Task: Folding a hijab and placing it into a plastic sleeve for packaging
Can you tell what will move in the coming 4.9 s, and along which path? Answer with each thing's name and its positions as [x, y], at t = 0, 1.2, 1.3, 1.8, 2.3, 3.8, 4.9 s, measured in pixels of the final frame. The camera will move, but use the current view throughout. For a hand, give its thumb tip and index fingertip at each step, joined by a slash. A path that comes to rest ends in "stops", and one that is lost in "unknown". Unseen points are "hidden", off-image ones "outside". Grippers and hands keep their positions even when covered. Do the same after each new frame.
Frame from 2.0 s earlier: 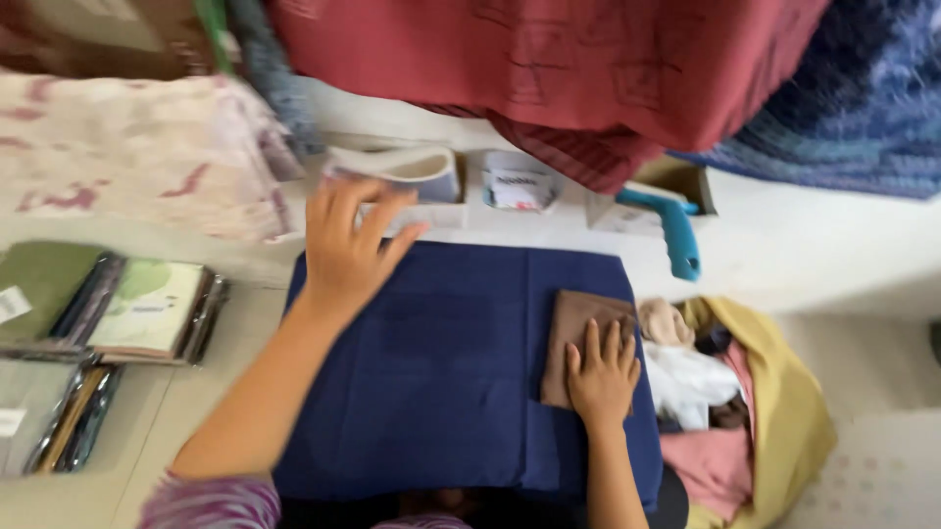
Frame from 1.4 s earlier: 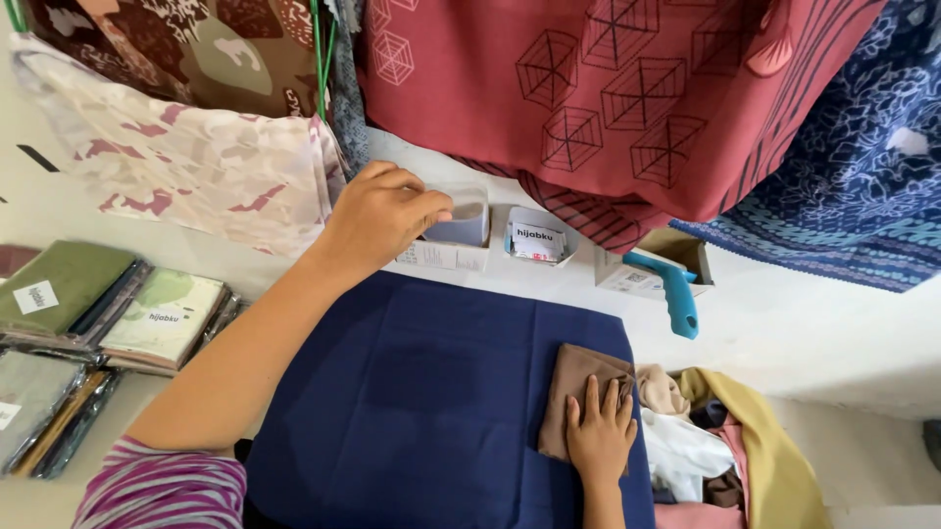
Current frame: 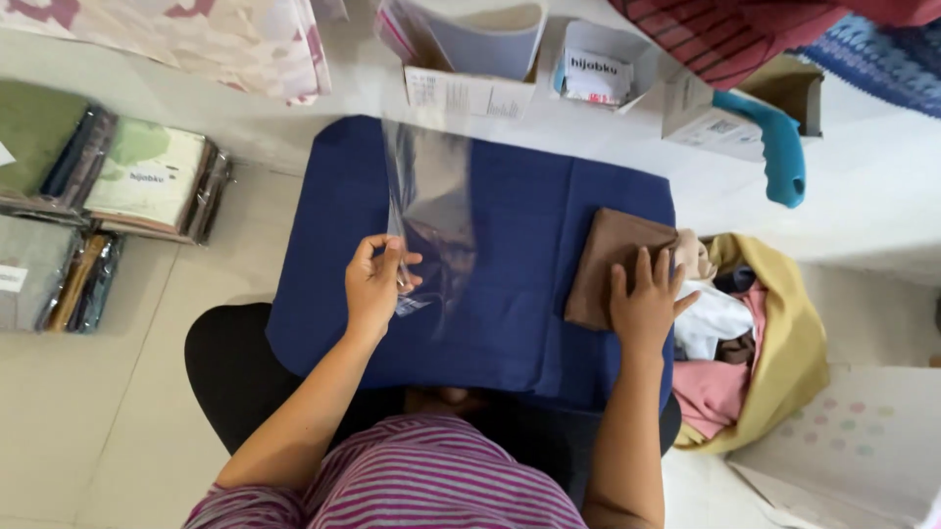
brown folded hijab: [620, 269] [620, 269] [620, 269] [620, 269] [620, 269] [625, 291] [626, 291]
clear plastic sleeve: [428, 213] [433, 232] [432, 237] [435, 234] [434, 226] [450, 219] [450, 219]
left hand: [393, 239]/[398, 242] [420, 283]/[420, 268] [419, 282]/[422, 271] [430, 291]/[423, 265] [429, 284]/[417, 258] [577, 266]/[561, 255] [567, 270]/[561, 260]
right hand: [615, 267]/[644, 249] [489, 278]/[513, 253] [489, 278]/[511, 253] [495, 276]/[512, 254] [500, 288]/[528, 254] [668, 305]/[704, 301] [630, 344]/[643, 335]

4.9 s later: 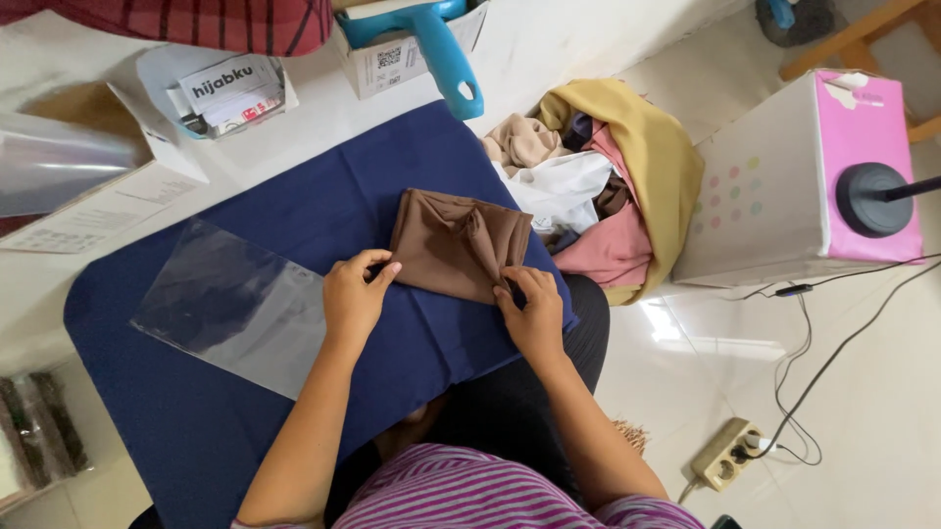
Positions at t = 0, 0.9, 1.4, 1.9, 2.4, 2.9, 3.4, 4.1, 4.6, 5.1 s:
brown folded hijab: [459, 247] [457, 248] [457, 253] [455, 250] [456, 251] [457, 248] [466, 232] [450, 220] [449, 229] [426, 290]
left hand: [397, 266]/[387, 259] [392, 266]/[387, 254] [406, 258]/[411, 245] [445, 261]/[442, 217] [417, 295]/[435, 257] [411, 251]/[416, 235] [414, 218]/[399, 231] [420, 204]/[399, 214] [440, 219]/[410, 202] [413, 255]/[388, 226]
right hand: [497, 289]/[500, 274] [503, 284]/[516, 301] [511, 263]/[530, 272] [462, 266]/[469, 215] [463, 268]/[469, 215] [467, 285]/[459, 232] [499, 280]/[489, 222] [458, 228]/[471, 192] [468, 237]/[485, 216] [442, 313]/[414, 273]

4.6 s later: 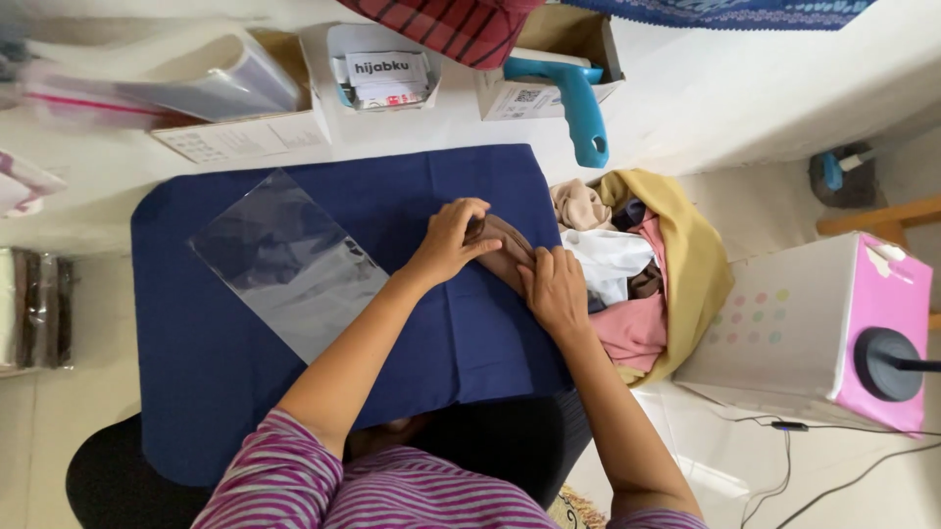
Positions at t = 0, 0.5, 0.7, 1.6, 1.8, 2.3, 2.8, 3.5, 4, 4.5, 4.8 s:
brown folded hijab: [507, 254] [483, 296] [440, 316] [384, 361] [378, 367] [388, 369] [362, 351] [315, 344] [331, 366] [323, 349] [311, 334]
clear plastic sleeve: [297, 269] [297, 269] [297, 269] [288, 271] [294, 273] [280, 278] [235, 265] [230, 252] [277, 269] [276, 271] [267, 271]
left hand: [504, 242]/[482, 218] [477, 264]/[464, 231] [431, 274]/[420, 238] [326, 324]/[324, 326] [330, 322]/[326, 321] [330, 338]/[330, 337] [309, 317]/[318, 302] [263, 318]/[232, 296] [310, 359]/[286, 317] [305, 381]/[277, 318] [302, 381]/[273, 316]
right hand: [517, 267]/[538, 255] [485, 325]/[476, 280] [448, 338]/[425, 296] [405, 379]/[364, 360] [406, 389]/[358, 382] [396, 373]/[367, 339] [370, 351]/[359, 307] [324, 348]/[307, 309] [333, 373]/[303, 337] [323, 356]/[303, 313] [326, 353]/[278, 324]

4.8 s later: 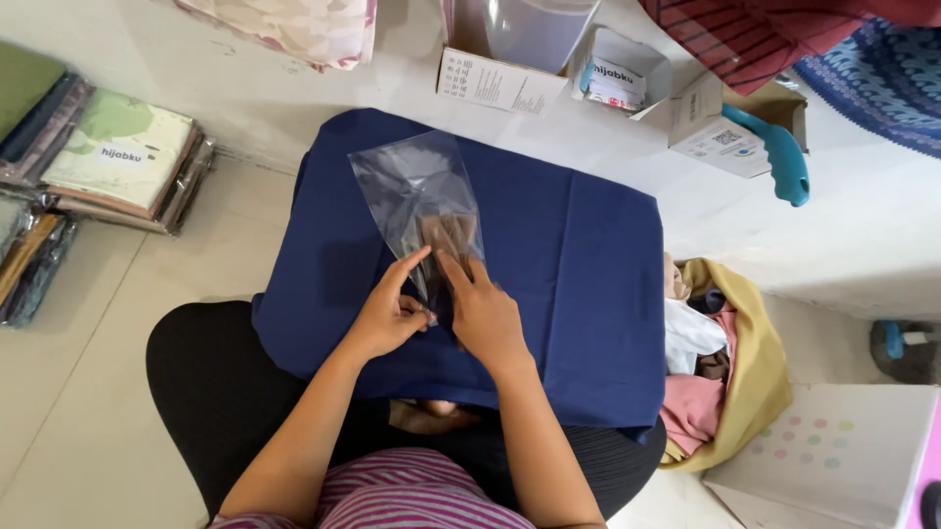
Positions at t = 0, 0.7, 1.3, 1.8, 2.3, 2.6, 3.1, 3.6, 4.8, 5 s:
brown folded hijab: [457, 273] [445, 272] [446, 263] [422, 224] [414, 220] [411, 216] [410, 215] [409, 214] [408, 201] [408, 200]
left hand: [427, 314]/[430, 246] [416, 312]/[410, 240] [408, 310]/[409, 244] [415, 315]/[407, 246] [414, 311]/[399, 249] [415, 302]/[398, 248] [418, 305]/[407, 254] [418, 308]/[406, 255] stops
right hand: [461, 295]/[436, 253] [461, 297]/[466, 270] [433, 303]/[426, 270] [412, 261]/[401, 227] [409, 263]/[399, 230] [409, 250]/[403, 228] [406, 256]/[408, 217] [386, 243]/[413, 185] [397, 236]/[387, 195] [397, 229]/[391, 188]

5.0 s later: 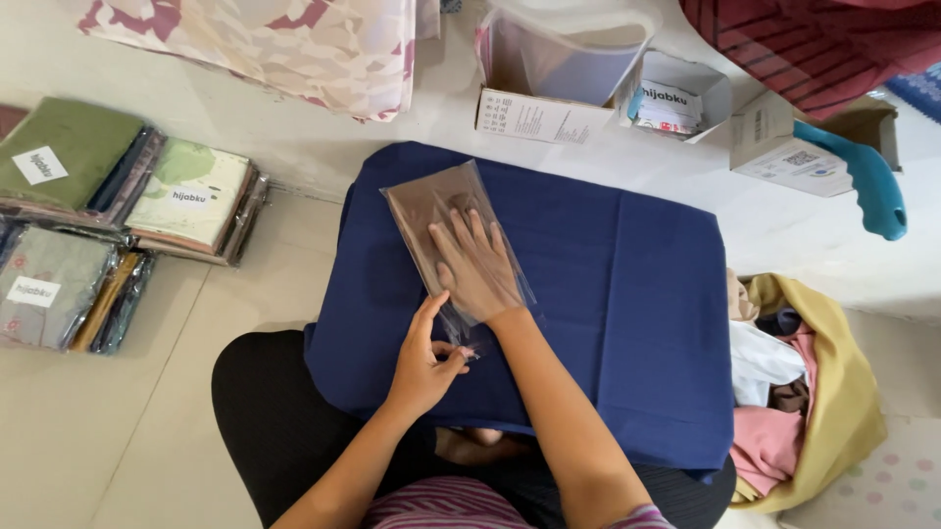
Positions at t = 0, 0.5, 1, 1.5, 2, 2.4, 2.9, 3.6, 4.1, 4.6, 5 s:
brown folded hijab: [448, 235] [447, 233] [472, 279] [484, 281] [480, 281] [484, 277] [481, 280] [482, 278] [479, 273] [478, 281] [474, 283]
clear plastic sleeve: [457, 253] [458, 253] [486, 296] [498, 294] [496, 295] [498, 291] [495, 294] [498, 295] [496, 292] [494, 298] [494, 302]
left hand: [461, 352]/[446, 293] [463, 355]/[449, 294] [481, 351]/[466, 337] [476, 284]/[485, 234] [472, 282]/[482, 240] [471, 283]/[484, 239] [473, 284]/[486, 242] [477, 292]/[487, 247] [476, 291]/[489, 248] [487, 267]/[491, 228] [466, 228]/[487, 211]
right hand: [439, 264]/[432, 224] [440, 263]/[432, 228] [486, 323]/[468, 291] [481, 321]/[493, 265] [488, 316]/[488, 271] [484, 320]/[476, 262] [474, 310]/[484, 254] [528, 338]/[519, 304] [527, 335]/[537, 292] [525, 343]/[546, 300] [601, 328]/[617, 311]

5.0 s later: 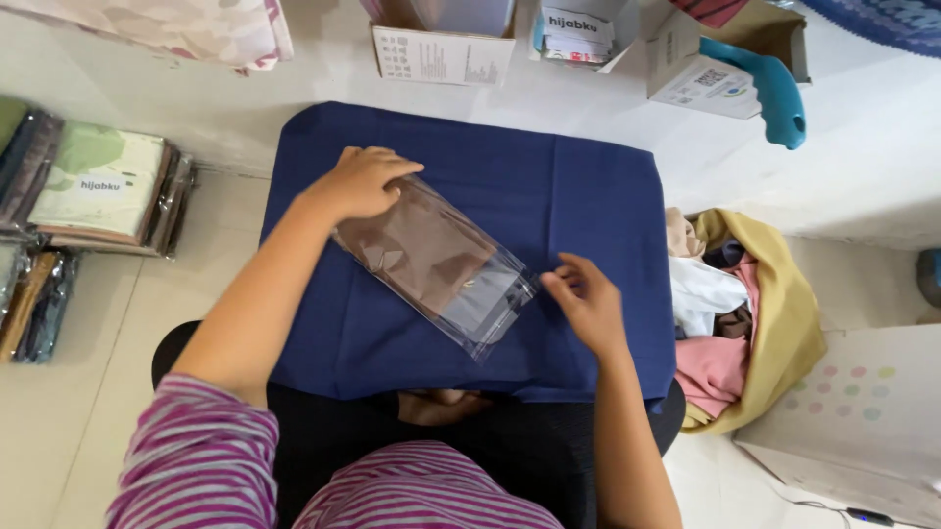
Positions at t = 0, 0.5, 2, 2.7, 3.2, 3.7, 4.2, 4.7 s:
brown folded hijab: [413, 247] [433, 189] [428, 239] stops
clear plastic sleeve: [435, 264] [458, 198] [453, 243] stops
white hijabku label sticker: hidden hidden hidden hidden hidden hidden [598, 35] [444, 218]
left hand: [398, 191]/[420, 171] [375, 162]/[375, 148] [430, 237]/[428, 196] [323, 190]/[323, 176] [317, 187]/[322, 179] [316, 188]/[321, 181] [316, 192]/[319, 183] [437, 224]/[435, 223]
right hand: [543, 278]/[558, 259] [569, 209]/[571, 212] [436, 244]/[464, 202] [575, 53]/[571, 21] [586, 54]/[577, 44] [588, 42]/[578, 45] [592, 40]/[608, 33] [448, 229]/[445, 232]

